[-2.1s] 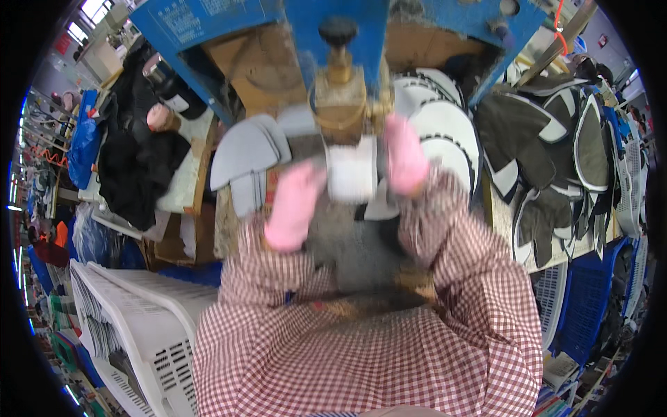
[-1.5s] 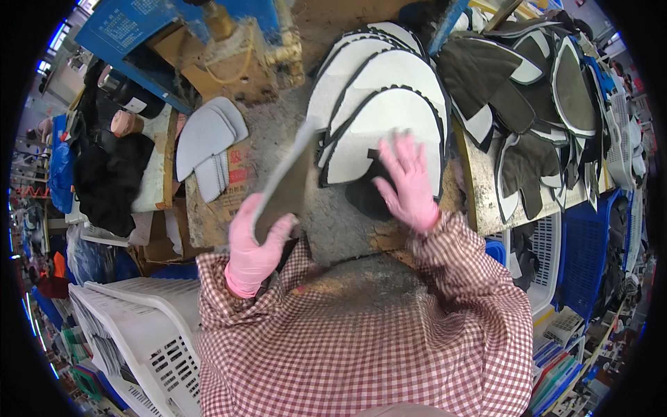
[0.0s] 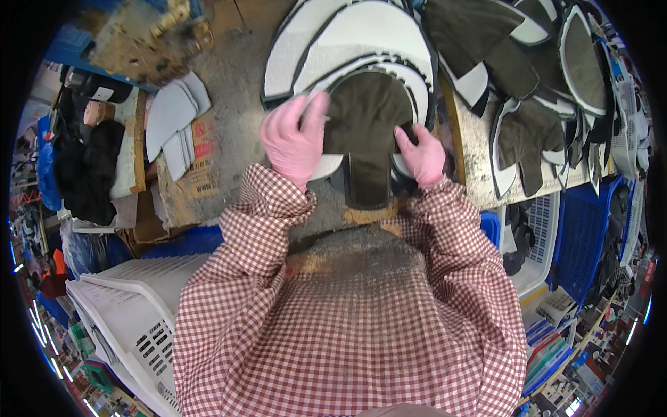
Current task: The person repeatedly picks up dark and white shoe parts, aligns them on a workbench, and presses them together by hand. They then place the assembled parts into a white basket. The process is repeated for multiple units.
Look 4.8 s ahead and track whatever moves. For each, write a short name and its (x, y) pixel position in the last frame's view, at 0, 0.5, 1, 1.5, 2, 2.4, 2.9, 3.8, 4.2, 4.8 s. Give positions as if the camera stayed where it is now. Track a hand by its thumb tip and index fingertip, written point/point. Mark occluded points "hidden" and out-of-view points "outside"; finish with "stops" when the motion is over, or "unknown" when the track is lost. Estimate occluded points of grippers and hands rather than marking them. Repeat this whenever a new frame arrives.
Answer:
olive shoe lining with grey backing: (368, 125) (367, 125) (366, 127) (367, 124) (368, 126) (369, 128) (366, 130) (366, 127) (365, 131) (568, 48)
white shoe upper with black edging: (370, 117) (370, 117) (370, 117) (370, 117) (370, 117) (370, 117) (370, 117) (370, 117) (366, 132) (576, 52)
left hand: (333, 126)/(324, 101) (352, 189)/(362, 150) (358, 208)/(360, 151) (359, 194)/(363, 148) (346, 187)/(366, 153) (346, 189)/(362, 156) (364, 216)/(376, 200) (366, 221)/(376, 207) (351, 180)/(348, 143) (339, 131)/(308, 82)
right hand: (395, 132)/(411, 128) (379, 190)/(396, 183) (393, 203)/(377, 189) (393, 189)/(385, 186) (378, 193)/(391, 190) (374, 197)/(389, 190) (387, 179)/(397, 156) (350, 182)/(348, 142) (387, 140)/(402, 110) (452, 136)/(473, 116)

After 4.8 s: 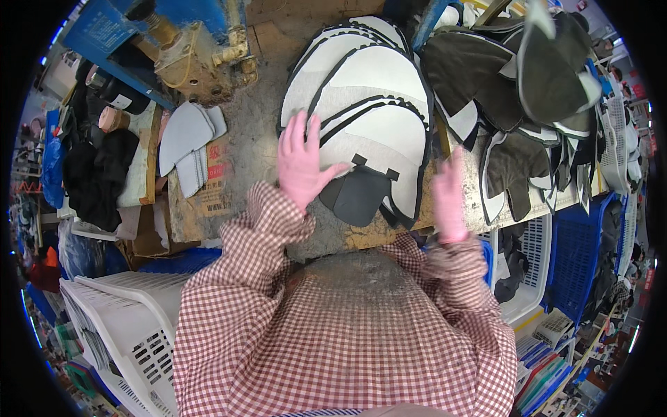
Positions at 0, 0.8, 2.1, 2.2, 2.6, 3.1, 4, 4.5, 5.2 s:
olive shoe lining with grey backing: (552, 78) (562, 64) stops
olive shoe lining with grey backing: (184, 139) (184, 139) (184, 139) (184, 139) (184, 139) (184, 139) (177, 143) (234, 218) (206, 214)
white shoe upper with black edging: hidden hidden (364, 113) (361, 121) (360, 135) (348, 134) (341, 135) stops
stack of white shoe uppers: (360, 115) (355, 112) (355, 82) (352, 87) (348, 90) (330, 97) stops
left hand: (344, 163)/(319, 117) (339, 174)/(334, 161) (335, 117)/(301, 103) (332, 134)/(298, 109) (355, 192)/(354, 158) (317, 214)/(316, 182) (166, 152)/(183, 141) (273, 266)/(276, 252) (255, 268)/(240, 236)
right hand: (445, 168)/(464, 149) (446, 154)/(442, 147) (404, 112)/(421, 87) (401, 125)/(420, 94) (359, 186)/(368, 143) (373, 191)/(358, 165) (251, 167)/(251, 137) (205, 163)/(220, 154) (227, 241)/(222, 214)

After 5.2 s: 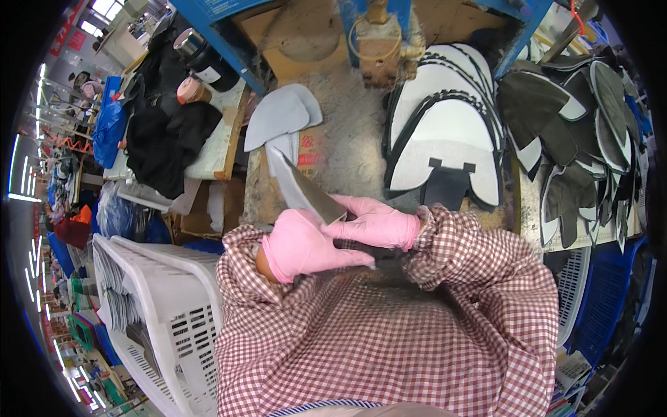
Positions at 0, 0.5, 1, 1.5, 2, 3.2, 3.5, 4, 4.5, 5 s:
olive shoe lining with grey backing: (307, 193) (371, 115) (378, 108) (376, 150) (463, 226) (456, 171) (458, 173) stops
left hand: (349, 252)/(336, 221) (364, 166)/(369, 156) (357, 120)/(362, 113) (370, 194)/(364, 172) (437, 249)/(441, 229) (434, 205)/(454, 197) (421, 220)/(444, 192) (421, 217)/(446, 192) (423, 215)/(444, 194) (422, 209)/(444, 192)
right hand: (332, 221)/(320, 197) (396, 104)/(388, 103) (414, 67)/(395, 63) (401, 217)/(374, 190) (498, 183)/(467, 173) (473, 177)/(474, 182) (463, 214)/(475, 218) (445, 233)/(453, 233) (446, 226)/(455, 227) (466, 210)/(469, 215)

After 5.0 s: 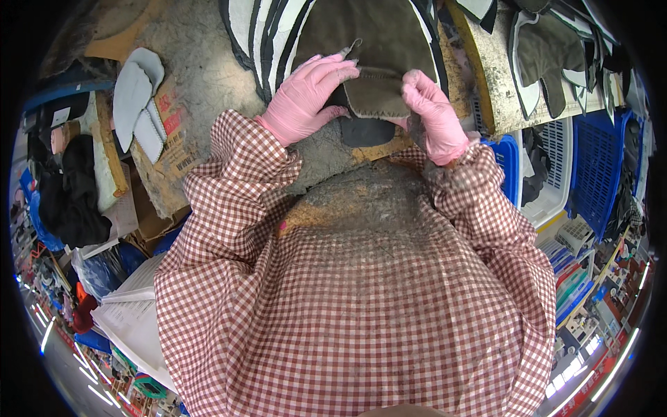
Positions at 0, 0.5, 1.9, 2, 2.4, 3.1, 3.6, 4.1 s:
olive shoe lining with grey backing: (370, 47) (367, 51) (352, 49) (352, 49) (358, 45) (364, 71) (520, 22) (520, 22)
white shoe upper with black edging: (370, 47) (370, 47) (370, 47) (370, 47) (370, 47) (367, 61) (531, 22) (531, 22)
left hand: (337, 107)/(356, 76) (335, 108)/(358, 77) (363, 153)/(377, 135) (363, 154)/(376, 136) (365, 158)/(376, 142) (340, 109)/(325, 63) (322, 103)/(318, 63) (156, 82)/(130, 81)
right hand: (398, 91)/(405, 95) (377, 123)/(393, 116) (376, 50)/(388, 39) (373, 47)/(393, 39) (349, 106)/(339, 52) (407, 71)/(429, 52) (351, 104)/(338, 52) (282, 123)/(263, 102)

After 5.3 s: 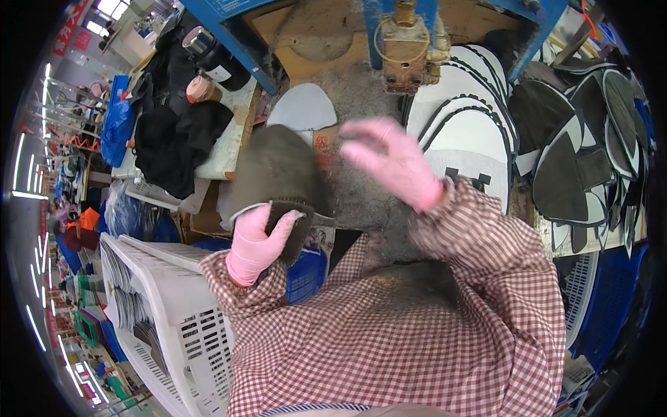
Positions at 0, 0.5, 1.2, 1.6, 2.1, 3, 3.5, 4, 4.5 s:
olive shoe lining with grey backing: (277, 186) (374, 129) (400, 107) (428, 127) (464, 219) (463, 168) (466, 165) (466, 168) (465, 174)
left hand: (323, 211)/(322, 199) (377, 165)/(381, 164) (383, 106)/(389, 99) (380, 158)/(377, 138) (430, 234)/(438, 206) (433, 166)/(420, 144) (440, 183)/(460, 169) (435, 217)/(457, 186) (432, 209)/(455, 185)
right hand: (343, 152)/(346, 131) (389, 115)/(381, 115) (433, 58)/(409, 60) (429, 173)/(421, 153) (482, 231)/(480, 208) (488, 176)/(486, 172) (486, 172)/(487, 176) (471, 218)/(478, 219) (460, 224)/(470, 221)

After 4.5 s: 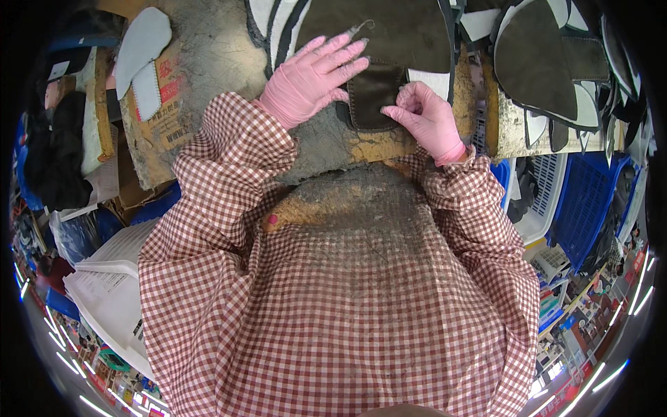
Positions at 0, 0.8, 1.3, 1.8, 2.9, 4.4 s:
olive shoe lining with grey backing: (380, 42) (370, 28) (366, 27) (375, 19) (377, 27) (611, 125)
white shoe upper with black edging: (380, 42) (380, 42) (380, 42) (380, 42) (393, 21) (611, 122)
pile of olive and white shoe parts: (563, 63) (563, 63) (563, 63) (563, 63) (563, 63) (592, 52)
left hand: (339, 97)/(365, 59) (358, 138)/(379, 116) (369, 139)/(386, 116) (355, 98)/(360, 68) (347, 80)/(349, 37) (568, 57)/(582, 35)
right hand: (384, 112)/(401, 105) (399, 39)/(435, 6) (400, 20)/outside (374, 70)/(375, 26) (416, 61)/(456, 42) (562, 56)/(600, 55)

